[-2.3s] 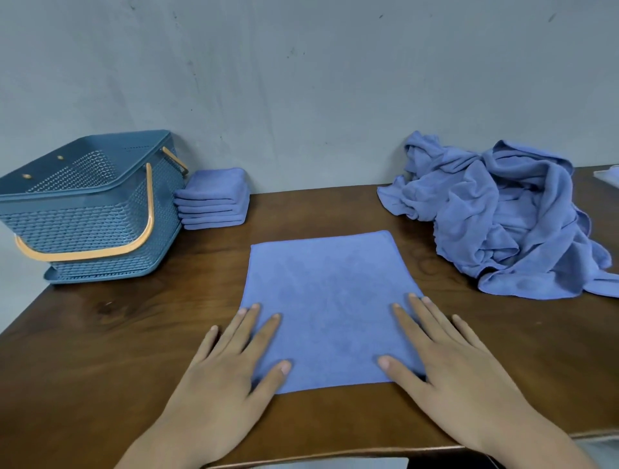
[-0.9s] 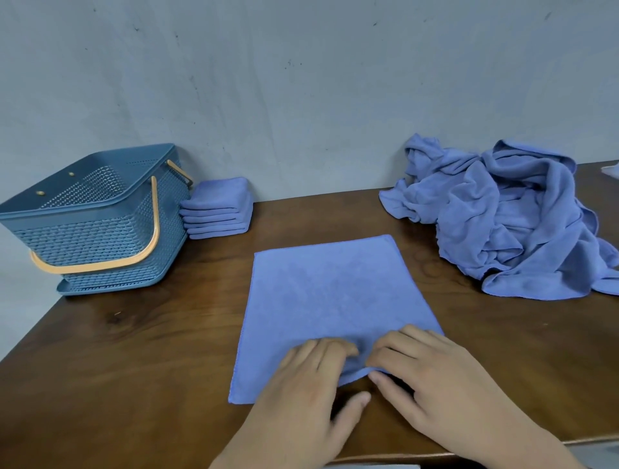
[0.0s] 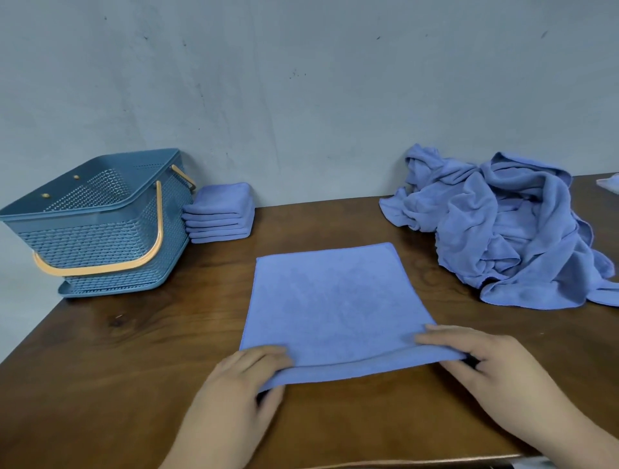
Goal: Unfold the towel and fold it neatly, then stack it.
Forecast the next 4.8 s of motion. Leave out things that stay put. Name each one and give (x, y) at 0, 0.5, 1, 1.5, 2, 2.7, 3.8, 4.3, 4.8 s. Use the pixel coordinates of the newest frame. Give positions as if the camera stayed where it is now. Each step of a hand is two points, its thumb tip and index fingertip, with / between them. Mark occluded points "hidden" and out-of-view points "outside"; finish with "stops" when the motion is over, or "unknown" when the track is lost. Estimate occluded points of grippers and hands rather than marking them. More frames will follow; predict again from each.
blue towel: (337, 314) (336, 307) (330, 274) (327, 276) (330, 279) stops
left hand: (284, 386)/(296, 365) (250, 366)/(263, 353) (258, 247)/(264, 253) (263, 271)/(271, 243) (257, 274)/(271, 245) (261, 270)/(272, 256) (322, 298)/(317, 261) (324, 282)/(315, 251) (303, 271)/(296, 246)
right hand: (439, 364)/(416, 342) (445, 341)/(424, 331) (390, 230)/(388, 221) (393, 258)/(380, 235) (405, 258)/(389, 233) (406, 260)/(387, 245) (338, 300)/(336, 260) (348, 279)/(347, 250) (374, 261)/(379, 254)

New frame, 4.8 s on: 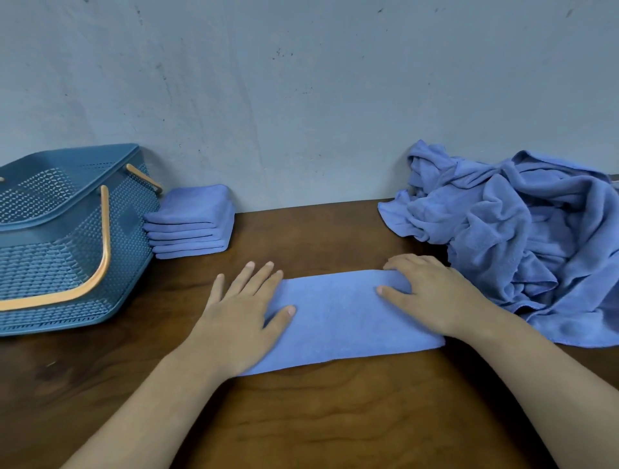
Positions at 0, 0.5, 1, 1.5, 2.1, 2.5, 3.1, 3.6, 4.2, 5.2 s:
blue towel: (334, 317) (342, 315) (343, 313) (333, 318) (262, 336) (247, 344) (257, 333) (265, 329) (267, 324) (130, 180)
left hand: (292, 299)/(283, 265) (341, 335)/(349, 294) (338, 336)/(344, 294) (268, 346)/(278, 302) (219, 300)/(230, 292) (223, 304)/(231, 284) (251, 315)/(254, 315) (265, 330)/(279, 294) (234, 299)/(236, 278) (115, 254)/(124, 244)
right hand: (380, 284)/(383, 273) (395, 266)/(393, 245) (378, 300)/(371, 262) (395, 296)/(387, 274) (284, 289)/(267, 268) (241, 287)/(237, 276) (295, 352)/(286, 305) (283, 345)/(277, 297) (305, 292)/(311, 296) (180, 149)/(176, 142)

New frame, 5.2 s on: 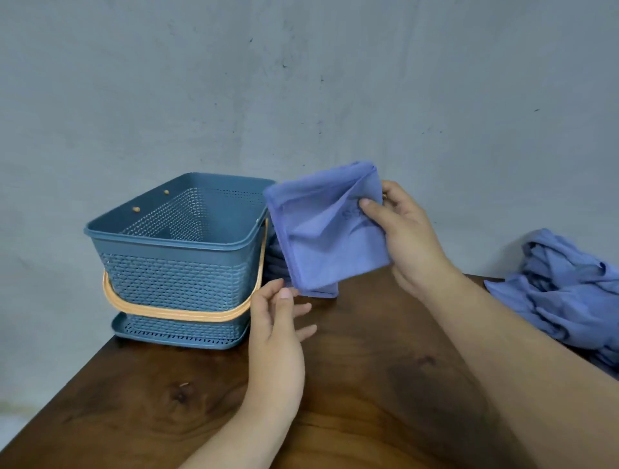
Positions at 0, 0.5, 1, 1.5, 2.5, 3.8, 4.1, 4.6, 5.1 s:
blue towel: (329, 227) (304, 237) stops
blue towel: hidden hidden hidden hidden (618, 322) (506, 367) (486, 365) (502, 438) (499, 439)
left hand: (281, 289)/(285, 280) (305, 303)/(305, 291) (321, 313)/(319, 295) (372, 355)/(380, 347) (496, 392)/(510, 370) (479, 387)/(487, 382) (422, 356)/(444, 325) (444, 349)/(431, 324) (454, 349)/(469, 351)
right hand: (364, 205)/(359, 197) (319, 234)/(320, 239) (351, 252)/(357, 233) (558, 377)/(547, 345) (608, 367)/(572, 330) (545, 384)/(530, 347) (554, 396)/(538, 374) (534, 415)/(516, 396) (527, 396)/(517, 370)

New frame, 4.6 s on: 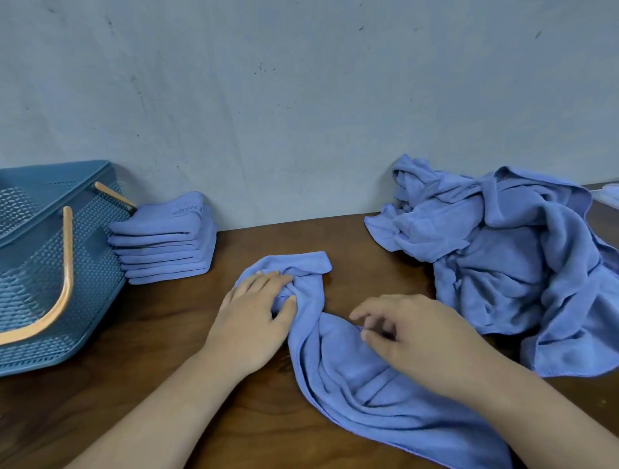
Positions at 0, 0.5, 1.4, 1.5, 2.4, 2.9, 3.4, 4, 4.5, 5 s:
blue towel: (343, 363) (339, 365) (323, 320) (322, 323) (326, 332) (338, 326) (340, 335) (342, 321) (329, 325) (337, 313)
left hand: (290, 296)/(292, 274) (292, 294)/(308, 292) (217, 241)/(220, 229) (239, 248)/(241, 235) (269, 278)/(263, 266) (254, 273)/(254, 269) (290, 310)/(281, 333) (254, 286)/(243, 303) (255, 372)/(231, 357) (253, 293)/(273, 292)
right hand: (364, 335)/(350, 321) (369, 318)/(360, 296) (354, 204)/(354, 216) (339, 220)/(348, 211) (336, 299)/(335, 275) (360, 284)/(348, 273) (353, 313)/(362, 314) (408, 295)/(393, 291) (379, 298)/(423, 307) (383, 280)/(400, 287)

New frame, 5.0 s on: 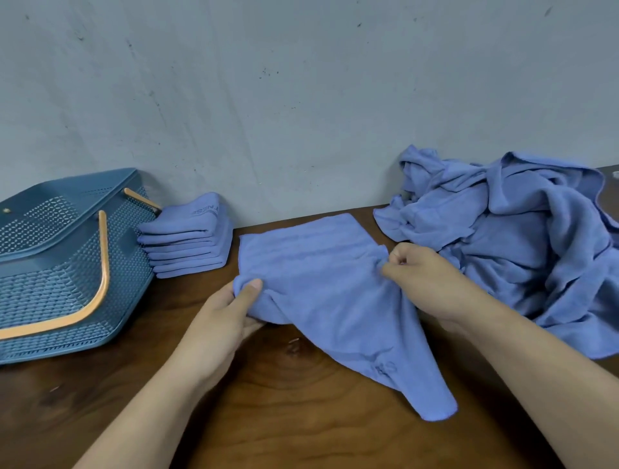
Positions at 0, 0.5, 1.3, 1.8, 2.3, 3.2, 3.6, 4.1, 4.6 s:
blue towel: (339, 300) (338, 317) (348, 328) (339, 319) (337, 321) (325, 298) (329, 308) (328, 299) (339, 334)
left hand: (260, 282)/(279, 281) (255, 289)/(247, 308) (279, 278)/(282, 271) (296, 239)/(279, 226) (274, 225)/(275, 234) (311, 358)/(309, 370) (286, 341)/(304, 343) (297, 349)/(291, 363) (264, 324)/(248, 358)
right hand: (383, 268)/(399, 275) (404, 295)/(403, 279) (366, 280)/(365, 250) (331, 238)/(347, 218) (344, 223)/(348, 215) (413, 339)/(418, 351) (414, 329)/(418, 332) (430, 320)/(419, 325) (436, 315)/(425, 318)

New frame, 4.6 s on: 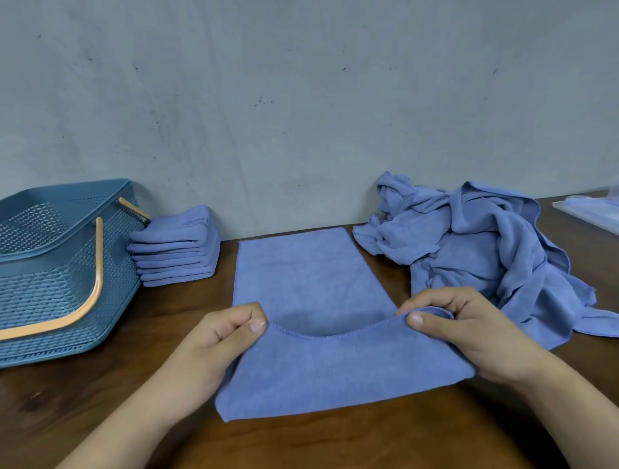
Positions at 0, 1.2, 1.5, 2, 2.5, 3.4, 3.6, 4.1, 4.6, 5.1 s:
blue towel: (327, 329) (322, 341) (318, 304) (311, 305) (315, 355) (317, 365) (314, 365) (315, 367) (316, 364) (315, 362)
left hand: (263, 319)/(246, 351) (235, 324)/(224, 334) (242, 256)/(231, 265) (303, 271)/(293, 253) (309, 339)/(295, 298) (225, 312)/(242, 296) (233, 316)/(240, 310) (237, 310)/(236, 314) (232, 308)/(232, 313) (239, 309)/(240, 282)
right hand: (407, 313)/(399, 316) (411, 295)/(421, 316) (391, 234)/(397, 254) (317, 270)/(318, 251) (323, 326)/(322, 289) (371, 289)/(362, 282) (370, 290)/(366, 287) (363, 293)/(368, 292) (372, 286)/(374, 284) (360, 292)/(352, 288)

